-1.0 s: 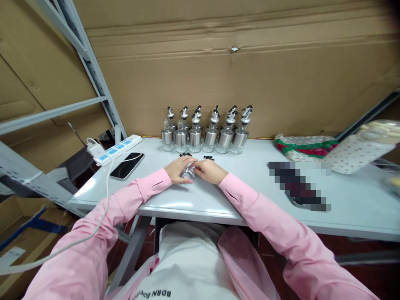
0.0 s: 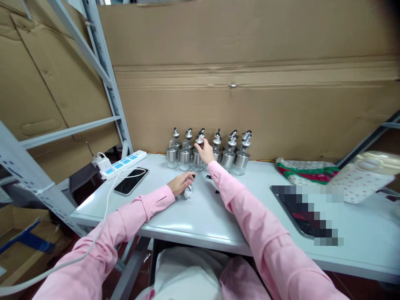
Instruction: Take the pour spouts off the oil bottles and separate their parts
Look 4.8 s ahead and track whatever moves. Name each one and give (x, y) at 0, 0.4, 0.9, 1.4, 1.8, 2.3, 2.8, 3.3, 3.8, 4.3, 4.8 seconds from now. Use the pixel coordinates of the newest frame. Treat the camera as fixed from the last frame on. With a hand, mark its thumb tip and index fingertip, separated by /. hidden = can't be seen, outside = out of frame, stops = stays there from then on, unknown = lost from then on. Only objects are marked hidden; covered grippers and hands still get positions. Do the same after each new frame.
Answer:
glass oil bottle with steel sleeve: (198, 158) (207, 161) (205, 193) (203, 198) (204, 197) (205, 198) (205, 197) (202, 154) (197, 157) stops
silver pour spout: (200, 140) (219, 139) (210, 172) (208, 176) (209, 171) (223, 166) (212, 174) (210, 134) (200, 141) (204, 174) (199, 181)
black plastic spout lever: hidden hidden (213, 163) (208, 167) (211, 162) (224, 159) (209, 165) (206, 167) (203, 168) (201, 169) (199, 174)
left hand: (191, 180)/(196, 175) (184, 170)/(187, 166) (206, 206)/(204, 178) (209, 208)/(204, 188) (211, 210)/(205, 186) (209, 212)/(206, 185) (206, 204)/(206, 180) (181, 163)/(184, 160) (189, 170)/(189, 163) (204, 188)/(202, 172) (203, 189)/(202, 179)
right hand: (196, 143)/(200, 138) (213, 142)/(216, 138) (210, 173)/(205, 167) (207, 177)/(201, 170) (214, 171)/(205, 170) (228, 161)/(220, 165) (210, 173)/(211, 171) (204, 136)/(207, 136) (196, 145)/(199, 143) (205, 178)/(203, 171) (200, 187)/(200, 182)

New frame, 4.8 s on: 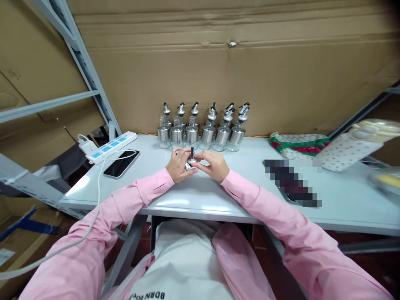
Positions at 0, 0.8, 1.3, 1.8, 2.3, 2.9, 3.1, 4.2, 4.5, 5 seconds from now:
silver pour spout: (192, 160) (192, 167) (192, 170) (182, 160) (182, 159) (182, 160) (182, 159) (183, 160) (183, 160) (188, 166)
black plastic spout lever: (192, 152) (193, 163) (201, 160) (216, 155) (210, 159) (207, 158) (207, 158) (207, 158) (207, 157) hidden
left hand: (197, 167)/(195, 158) (199, 173)/(192, 169) (201, 176)/(193, 170) (188, 165)/(184, 165) (189, 166)/(183, 166) (190, 166)/(184, 164) (190, 166)/(184, 165) (189, 166)/(185, 164) (190, 167)/(185, 165) (190, 176)/(190, 172)
right hand: (194, 166)/(193, 161) (189, 174)/(192, 162) (197, 161)/(203, 167) (216, 150)/(215, 150) (214, 155)/(214, 155) (211, 159)/(209, 158) (212, 154)/(208, 154) (212, 157)/(206, 160) (211, 158)/(205, 161) (199, 159)/(193, 152)

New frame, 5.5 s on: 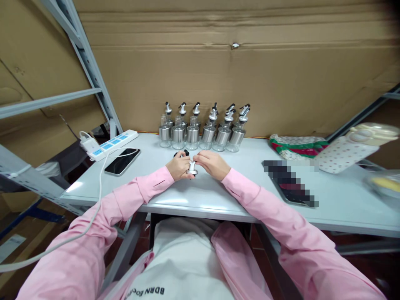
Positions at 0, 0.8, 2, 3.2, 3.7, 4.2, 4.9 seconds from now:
silver pour spout: (192, 167) (194, 163) (193, 156) (193, 156) (196, 162) (195, 159) (197, 166)
black rubber stopper: (193, 173) (193, 167) (192, 161) (192, 161) (192, 164) (191, 158) (192, 166)
small black spout cap: hidden (201, 155) (211, 165) (210, 166) hidden hidden hidden
left hand: (193, 178)/(189, 172) (195, 170)/(194, 163) (194, 166)/(189, 160) (194, 165)/(188, 161) (191, 167)/(192, 162) (190, 161)/(191, 156) (193, 168)/(190, 163)
right hand: (196, 163)/(192, 161) (201, 156)/(200, 158) (213, 164)/(210, 166) (208, 168)/(206, 163) (196, 163)/(197, 162) (196, 158)/(198, 167) (198, 163)/(199, 171)

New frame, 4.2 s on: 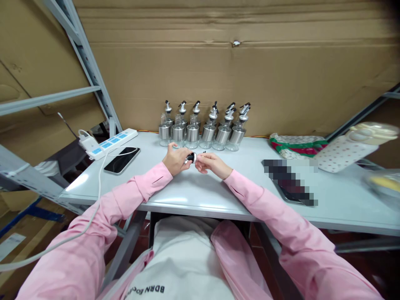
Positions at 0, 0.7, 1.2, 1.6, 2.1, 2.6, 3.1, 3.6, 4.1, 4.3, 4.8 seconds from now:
silver pour spout: (195, 157) (197, 164) (193, 158) (193, 152) (203, 144) (195, 155) (190, 164) hidden hidden hidden hidden
black rubber stopper: (191, 157) (192, 164) (189, 157) (188, 151) (171, 146) (180, 151) stops
left hand: (190, 160)/(191, 155) (193, 167)/(190, 162) (189, 156)/(185, 158) (187, 149)/(184, 156) (173, 147)/(170, 146) (177, 148)/(179, 146) (192, 178)/(195, 160) (190, 173)/(188, 169) (192, 176)/(192, 169) (191, 175)/(192, 169) (190, 170)/(193, 161)
right hand: (196, 157)/(198, 166) (198, 162)/(199, 170) (194, 157)/(195, 167) (194, 157)/(194, 157) (207, 147)/(203, 145) (198, 159)/(194, 157) (195, 171)/(192, 170) (193, 173)/(189, 172) (214, 134)/(214, 125) (212, 123)/(217, 115) (214, 113)/(218, 110)

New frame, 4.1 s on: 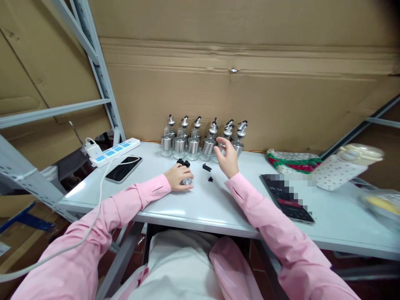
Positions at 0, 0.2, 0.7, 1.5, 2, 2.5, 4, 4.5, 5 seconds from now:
glass oil bottle with steel sleeve: (208, 148) (208, 148) (209, 146) (203, 182) (200, 185) (201, 187) (209, 160) (211, 146) (209, 148)
silver pour spout: (213, 128) (213, 128) (219, 127) (210, 161) (206, 164) (207, 162) (234, 137) (220, 122) (214, 127)
left hand: (192, 187)/(192, 180) (191, 187)/(192, 181) (190, 182)/(194, 173) (211, 193)/(204, 169) (210, 196)/(207, 180) (210, 198)/(207, 181) (215, 272)/(237, 280) unknown
right hand: (214, 148)/(215, 140) (212, 137)/(217, 131) (214, 129)/(218, 126) (209, 163)/(207, 151) (205, 166)/(198, 161) (207, 165)/(199, 159) (228, 142)/(230, 134) (213, 122)/(218, 120) (207, 127)/(213, 126)

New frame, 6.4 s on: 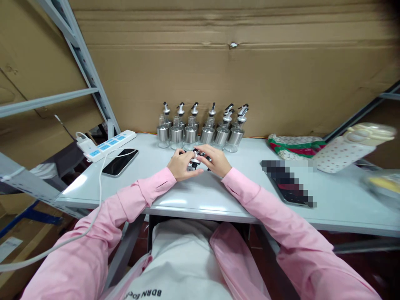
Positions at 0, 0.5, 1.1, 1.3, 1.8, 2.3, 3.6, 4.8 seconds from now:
black plastic spout lever: (199, 152) (211, 148) (215, 154) (213, 155) (208, 154) (205, 156) (203, 156) hidden
left hand: (199, 168)/(194, 162) (195, 160)/(191, 157) (194, 161)/(188, 156) (195, 161)/(189, 157) (195, 162)/(189, 158) (196, 164)/(190, 158) (196, 164)/(191, 159) (197, 169)/(195, 162)
right hand: (197, 158)/(194, 149) (213, 142)/(209, 150) (214, 154)/(215, 155) (219, 154)/(213, 155) (214, 154)/(206, 154) (212, 155)/(204, 157) (210, 158)/(200, 159) (201, 155)/(194, 153)

